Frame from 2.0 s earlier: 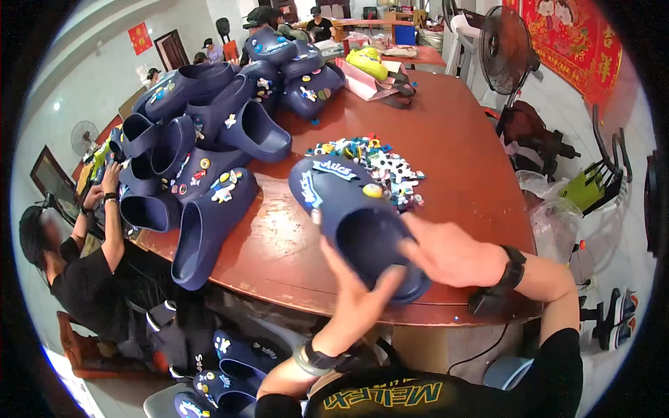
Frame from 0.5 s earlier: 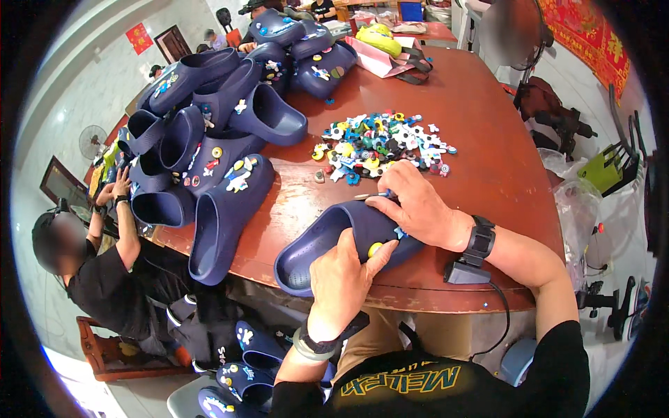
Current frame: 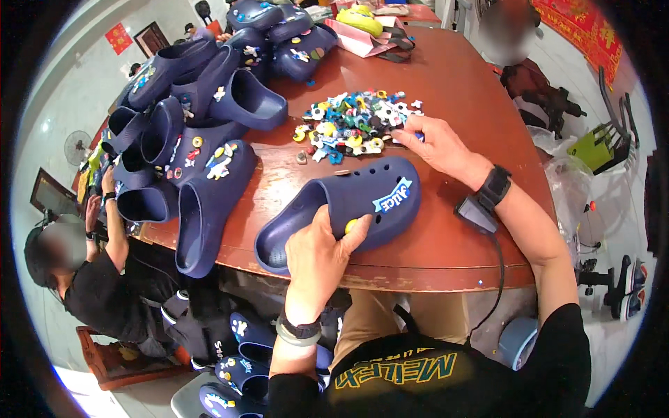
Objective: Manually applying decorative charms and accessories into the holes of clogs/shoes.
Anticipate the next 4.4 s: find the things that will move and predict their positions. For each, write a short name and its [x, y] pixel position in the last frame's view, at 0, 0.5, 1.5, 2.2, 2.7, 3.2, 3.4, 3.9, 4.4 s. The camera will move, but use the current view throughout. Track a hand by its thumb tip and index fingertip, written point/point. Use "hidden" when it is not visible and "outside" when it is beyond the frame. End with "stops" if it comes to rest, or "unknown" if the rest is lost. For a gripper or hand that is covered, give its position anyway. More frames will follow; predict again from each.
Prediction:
blue Alice banner charm: [416, 136] [424, 161] stops
blue Alice banner charm: [393, 196] [387, 199] [439, 172] [439, 172] [439, 172] [406, 152] [347, 221] [371, 212] hidden
round yellow charm: [351, 226] [356, 232] [358, 232] [420, 183] [447, 159] [436, 160] [429, 161] stops
left hand: [369, 219]/[342, 209] [372, 224]/[341, 226] [359, 235]/[352, 232] [344, 232]/[352, 217] [351, 235]/[350, 217] [337, 215]/[343, 223] [339, 237]/[345, 229] [380, 214]/[360, 220] [385, 212]/[369, 211]
right hand: [396, 136]/[406, 139] [382, 216]/[360, 173] [371, 258]/[384, 214] [376, 180]/[372, 190] [446, 154]/[445, 151] [426, 167]/[424, 153] [375, 231]/[366, 219] [412, 227]/[393, 207] [426, 216]/[396, 209]

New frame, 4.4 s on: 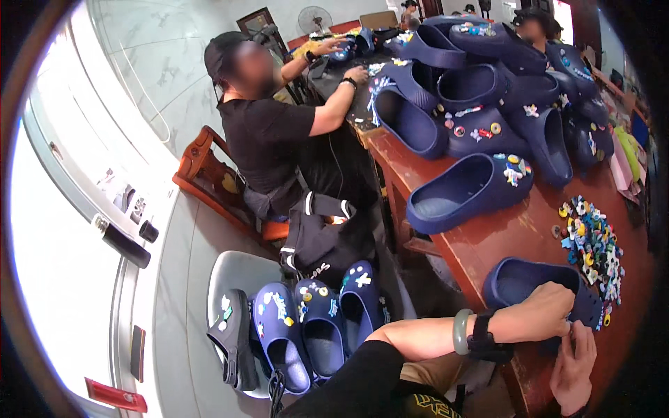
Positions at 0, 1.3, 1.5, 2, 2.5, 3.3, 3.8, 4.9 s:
navy blue clog: [541, 291] [527, 298] [525, 292] [528, 294] [536, 303] [529, 301] [532, 290] [527, 305]
blue Alice banner charm: [592, 314] [592, 314] [592, 314] [592, 314] [592, 314] [592, 314] [592, 314] [552, 293]
blue Alice banner charm: hidden [544, 339] [548, 326] [543, 320] [545, 324] [552, 332] [539, 319] [534, 337]
round brown smiley charm: hidden [568, 289] [565, 285] [557, 275] [580, 301] [562, 316] [552, 324] [547, 344]
left hand: [560, 327]/[554, 315] [532, 337]/[528, 324] [537, 322]/[532, 308] [522, 323]/[530, 312] [527, 324]/[532, 314] [542, 334]/[532, 320] [523, 317]/[511, 306] [515, 336]/[513, 325]
right hand: [568, 354]/[567, 332] [564, 306]/[567, 280] [563, 284]/[562, 275] [556, 280]/[560, 277] [580, 307]/[578, 302] [561, 342]/[579, 317] [612, 293]/[614, 292] [564, 306]/[570, 294]

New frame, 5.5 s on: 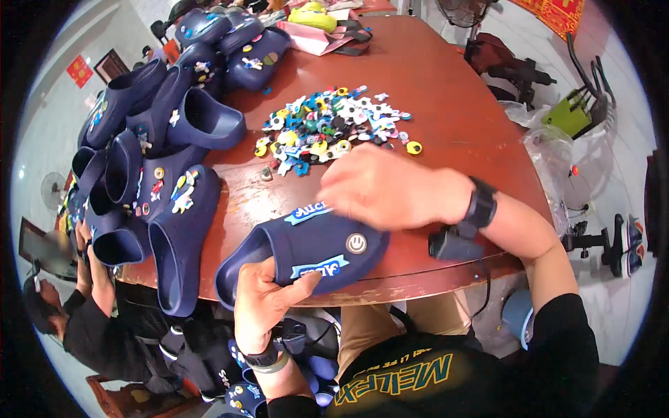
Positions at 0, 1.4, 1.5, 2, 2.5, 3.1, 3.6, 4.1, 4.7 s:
navy blue clog: [305, 251] [307, 244] [309, 244] [304, 249] [301, 239] [303, 246] [292, 245] [298, 246] [292, 250]
blue Alice banner charm: [310, 212] [315, 208] [316, 207] [316, 209] [314, 197] [326, 209] [313, 204] [326, 202] [315, 205]
blue Alice banner charm: [320, 269] [324, 265] [323, 263] [325, 263] [325, 249] [345, 252] [338, 245] [352, 247] [343, 250]
round yellow charm: [414, 148] [352, 209] [352, 207] [349, 213] [350, 192] [369, 197] [366, 187] [387, 177] [386, 172]
round brown smiley charm: [356, 243] [360, 241] [359, 239] [361, 240] [359, 226] [373, 236] [362, 233] [374, 233] [360, 236]
left hand: [317, 277]/[314, 263] [318, 274]/[315, 259] [321, 270]/[317, 256] [321, 270]/[313, 259] [318, 260]/[314, 247] [341, 264]/[330, 253] [331, 252]/[322, 247] [341, 257]/[329, 250] [334, 260]/[320, 256]
right hand: [341, 208]/[332, 191] [352, 213]/[358, 192] [354, 214]/[362, 198] [363, 211]/[365, 205] [350, 197]/[346, 191] [369, 203]/[367, 194] [385, 192]/[371, 177] [400, 179]/[391, 172] [404, 174]/[387, 167]

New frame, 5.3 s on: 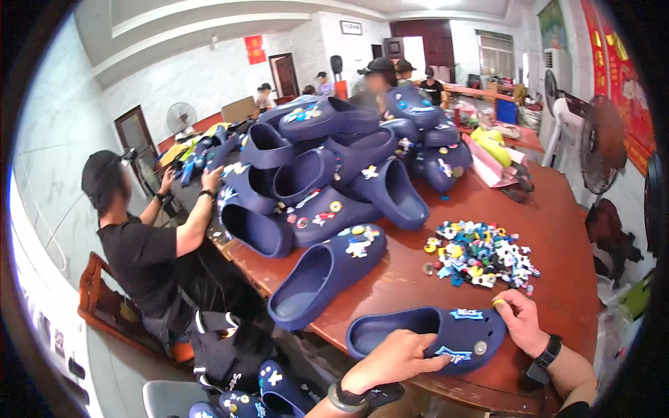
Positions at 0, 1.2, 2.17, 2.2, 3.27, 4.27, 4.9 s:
blue Alice banner charm: [467, 315] [469, 310] [462, 305] [455, 304] [470, 307] [472, 313] [468, 308]
blue Alice banner charm: [454, 355] [459, 349] [445, 349] [439, 349] [462, 345] [460, 355] [462, 348]
round yellow charm: [500, 303] [494, 313] [488, 312] [481, 311] [496, 307] [495, 320] [494, 311]
left hand: [447, 358]/[439, 348] [455, 352]/[440, 348] [437, 354]/[431, 344] [433, 354]/[425, 346] [454, 349]/[445, 341] [454, 359]/[434, 357] [451, 352]/[441, 346]
right hand: [496, 308]/[494, 304] [495, 320]/[495, 307] [496, 322]/[491, 310] [494, 323]/[488, 312] [494, 314]/[499, 305] [493, 324]/[488, 318] [497, 312]/[496, 309]

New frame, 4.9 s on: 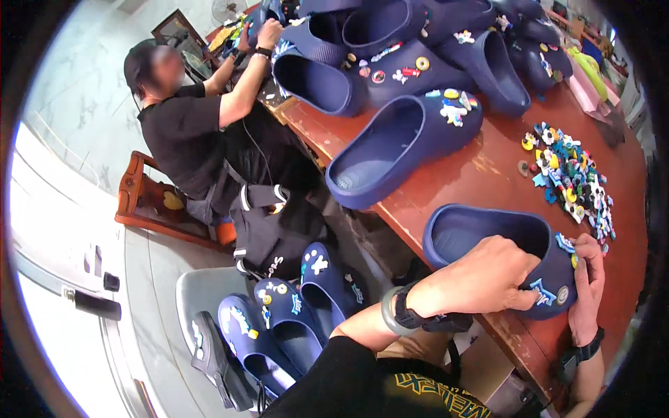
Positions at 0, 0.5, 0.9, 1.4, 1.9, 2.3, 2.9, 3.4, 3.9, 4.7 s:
navy blue clog: [504, 254] [509, 260] [518, 260] [521, 268] [513, 245] [526, 266] [521, 259] [511, 250] [508, 254] [511, 257]
blue Alice banner charm: [565, 245] [570, 251] [555, 245] [569, 258] [546, 226] [552, 244] [569, 248] [566, 240] [562, 242] [554, 240]
blue Alice banner charm: [542, 294] [544, 299] [524, 293] [542, 301] [518, 276] [519, 293] [541, 289] [542, 283] [538, 285] [527, 286]
round yellow charm: [575, 260] [576, 262] [565, 260] [581, 273] [564, 243] [568, 261] [580, 264] [577, 258] [573, 259] [569, 255]
round brown smiley charm: [562, 295] [564, 302] [554, 296] [563, 307] [548, 281] [548, 298] [564, 296] [562, 292] [559, 293] [553, 292]
round yellow charm: hidden hidden hidden hidden [554, 183] [594, 273] [574, 283] [571, 277] [568, 276] [561, 279]
left hand: [531, 294]/[521, 281] [538, 304]/[528, 288] [522, 297]/[515, 281] [536, 302]/[521, 284] [512, 278]/[498, 270] [513, 301]/[514, 283] [534, 294]/[515, 277] [535, 288]/[524, 271] [532, 292]/[505, 270] [523, 292]/[511, 271]
right hand: [578, 263]/[576, 258] [575, 269]/[580, 261] [565, 273]/[568, 259] [594, 234]/[592, 224] [555, 187]/[559, 176] [587, 283]/[589, 268] [576, 305]/[575, 295] [575, 285]/[575, 278] [566, 282]/[576, 267] [562, 281]/[565, 242]

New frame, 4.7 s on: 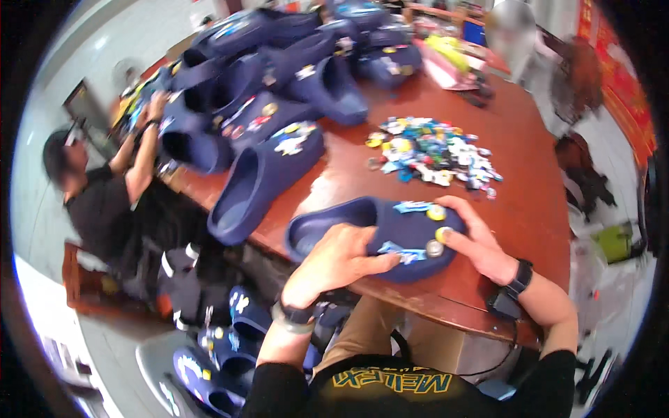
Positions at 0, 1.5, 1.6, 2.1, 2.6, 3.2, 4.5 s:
navy blue clog: [378, 235] [373, 239] [391, 242] [381, 235] [383, 238] [390, 233] [376, 230]
blue Alice banner charm: [413, 207] [408, 206] [432, 207] [431, 201] [434, 203] [430, 199] [398, 192]
blue Alice banner charm: [402, 253] [405, 252] [432, 248] [434, 246] [435, 248] [431, 244] [401, 244]
round yellow charm: [436, 212] [432, 210] [452, 211] [448, 206] [450, 209] [446, 203] [426, 191]
round brown smiley charm: [434, 249] [436, 243] [454, 242] [452, 240] [453, 242] [450, 238] [434, 228]
round yellow charm: [444, 235] [437, 229] [459, 227] [473, 220] [478, 224] [457, 222] [446, 208]
left hand: [397, 259]/[385, 247] [400, 259]/[377, 261] [424, 256]/[399, 251] [425, 251]/[411, 247] [422, 253]/[411, 249] [423, 252]/[409, 247] [397, 254]/[399, 233]
right hand: [443, 236]/[437, 205] [440, 232]/[450, 228] [462, 231]/[468, 227] [479, 228]/[482, 217] [488, 232]/[483, 217] [474, 214]/[467, 191] [473, 196]/[449, 191]

